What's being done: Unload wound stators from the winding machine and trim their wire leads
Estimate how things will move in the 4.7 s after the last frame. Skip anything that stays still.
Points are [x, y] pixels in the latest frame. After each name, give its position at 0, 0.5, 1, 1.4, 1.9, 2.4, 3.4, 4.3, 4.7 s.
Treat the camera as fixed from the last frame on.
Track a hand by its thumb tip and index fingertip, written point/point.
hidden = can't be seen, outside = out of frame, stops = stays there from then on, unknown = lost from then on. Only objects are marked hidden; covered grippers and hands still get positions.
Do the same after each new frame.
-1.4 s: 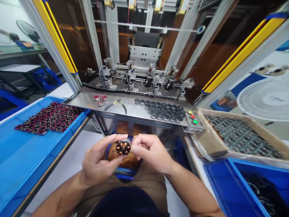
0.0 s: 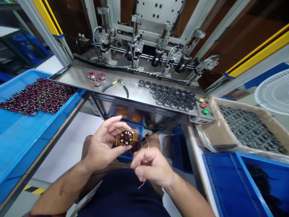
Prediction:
copper-wound stator: [126, 138] [130, 145] [131, 143] [129, 143] [126, 142] [126, 146] [126, 146] [126, 148] [129, 151]
left hand: [130, 146]/[122, 117] [132, 155]/[125, 123] [128, 152]/[125, 124] [127, 151]/[129, 130] [131, 149]/[129, 132] [129, 153]/[129, 137] [129, 154]/[128, 136] [127, 155]/[128, 137] [134, 161]/[137, 142]
right hand: [134, 172]/[131, 166] [136, 147]/[141, 153] [143, 155]/[147, 145] [138, 143]/[142, 148] [135, 147]/[138, 149] [139, 142]/[140, 142] [136, 147]/[139, 149] [137, 155]/[135, 154] [137, 166]/[140, 146]

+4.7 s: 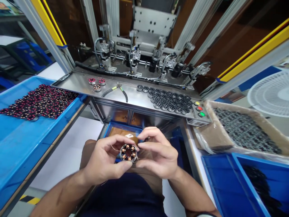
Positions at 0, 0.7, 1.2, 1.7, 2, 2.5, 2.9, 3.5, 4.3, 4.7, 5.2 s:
copper-wound stator: [128, 153] [134, 153] [134, 146] [133, 146] [135, 150] [135, 151] [136, 152] [134, 155] [136, 152] [135, 153] [128, 167]
left hand: [133, 162]/[135, 144] [139, 166]/[136, 144] [134, 162]/[133, 134] [128, 154]/[135, 139] [121, 162]/[123, 143] [133, 159]/[135, 147] [133, 163]/[131, 149] [127, 161]/[130, 154] [135, 165]/[141, 143] [134, 168]/[137, 143] [120, 144]/[136, 158]
right hand: [136, 167]/[138, 147] [146, 162]/[146, 159] [145, 150]/[142, 152] [144, 149]/[142, 152] [146, 146]/[144, 152] [146, 156]/[143, 160] [143, 145]/[142, 157] [142, 147]/[141, 155] [145, 168]/[156, 150] [145, 160]/[142, 156] [142, 161]/[135, 164]

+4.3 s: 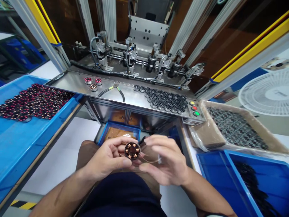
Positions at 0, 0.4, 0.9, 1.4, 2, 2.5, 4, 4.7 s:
copper-wound stator: [132, 151] [132, 152] [125, 166] [119, 159] [122, 155] [125, 148] [129, 147] [125, 149]
left hand: [132, 163]/[137, 142] [131, 166]/[134, 142] [117, 143]/[133, 157] [103, 145]/[120, 139] [108, 152]/[122, 136] [124, 161]/[121, 135] [128, 157]/[131, 137] [124, 156]/[131, 141]
right hand: [141, 167]/[152, 148] [141, 158]/[138, 155] [138, 159]/[131, 163] [132, 150]/[126, 154] [134, 145]/[132, 151] [139, 143]/[139, 148] [131, 156]/[134, 142] [143, 150]/[143, 148]

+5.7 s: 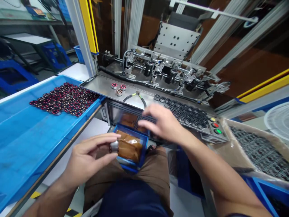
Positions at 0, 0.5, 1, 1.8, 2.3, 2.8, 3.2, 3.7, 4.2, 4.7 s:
copper-wound stator: [114, 146] [108, 140] [127, 140] [143, 151] [142, 152] [143, 152] [143, 155] [142, 157] [140, 155] [143, 156]
green-handled wire cutters: [137, 97] [140, 89] [151, 184] [152, 172] [153, 172] [151, 172] [152, 171] [153, 167] [163, 173] [159, 180]
left hand: [116, 153]/[118, 140] [106, 141]/[107, 132] [125, 141]/[127, 133] [144, 158]/[146, 144] [143, 157]/[144, 144] [140, 156]/[146, 150] [140, 159]/[146, 152] [138, 163]/[145, 156] [135, 159]/[142, 152] [135, 161]/[147, 152]
right hand: [139, 120]/[142, 117] [147, 92]/[147, 91] [160, 192]/[153, 182] [153, 189]/[148, 161] [155, 188]/[149, 162] [155, 188]/[149, 160] [153, 185]/[150, 158] [154, 181]/[150, 156] [166, 193]/[159, 162] [171, 212]/[158, 171]

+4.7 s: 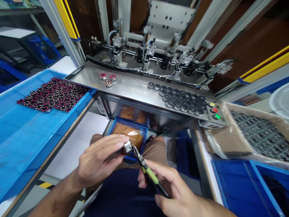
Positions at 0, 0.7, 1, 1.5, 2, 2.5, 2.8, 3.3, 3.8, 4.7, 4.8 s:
copper-wound stator: [127, 147] [127, 147] [126, 145] [113, 141] [36, 120] [46, 109] [46, 107] hidden hidden hidden hidden
green-handled wire cutters: [147, 169] [145, 168] [146, 163] [147, 128] [130, 83] [131, 85] [130, 83] [130, 82] [132, 82] [133, 88] [133, 88]
red-wound stator: [103, 76] [103, 76] [103, 76] [103, 76] [103, 76] [103, 76] [103, 76] [103, 76] [95, 88] [127, 147] [126, 145]
left hand: [122, 153]/[127, 143] [120, 154]/[124, 141] [120, 152]/[126, 140] [113, 150]/[104, 133] [45, 120]/[36, 114] [55, 108]/[51, 104] [57, 107]/[50, 103] [102, 69]/[102, 67] [99, 96]/[87, 72] [128, 152]/[124, 135] [127, 151]/[122, 133]
right hand: [159, 200]/[144, 161] [154, 197]/[140, 159] [152, 187]/[137, 161] [148, 139]/[141, 117] [131, 87]/[133, 83] [130, 87]/[133, 84] [130, 84]/[132, 84] [138, 78]/[140, 73] [132, 86]/[132, 87] [127, 171]/[128, 162] [127, 169]/[126, 163]

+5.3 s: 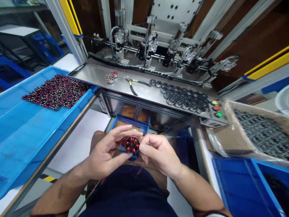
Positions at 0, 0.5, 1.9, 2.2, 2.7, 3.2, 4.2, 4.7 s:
red-wound stator: [132, 145] [132, 144] [130, 147] [132, 149] [128, 146] [131, 149] [132, 153] [133, 151]
left hand: [131, 156]/[131, 127] [134, 155]/[128, 126] [132, 153]/[132, 137] [132, 155]/[134, 140] [134, 155]/[133, 137] [134, 156]/[137, 139] [137, 165]/[141, 144] [140, 164]/[139, 140]
right hand: [140, 145]/[142, 151] [142, 167]/[145, 159] [145, 142]/[145, 146] [144, 139]/[144, 143] [142, 149]/[143, 153] [146, 150]/[146, 151] [139, 173]/[137, 157] [147, 160]/[146, 157]

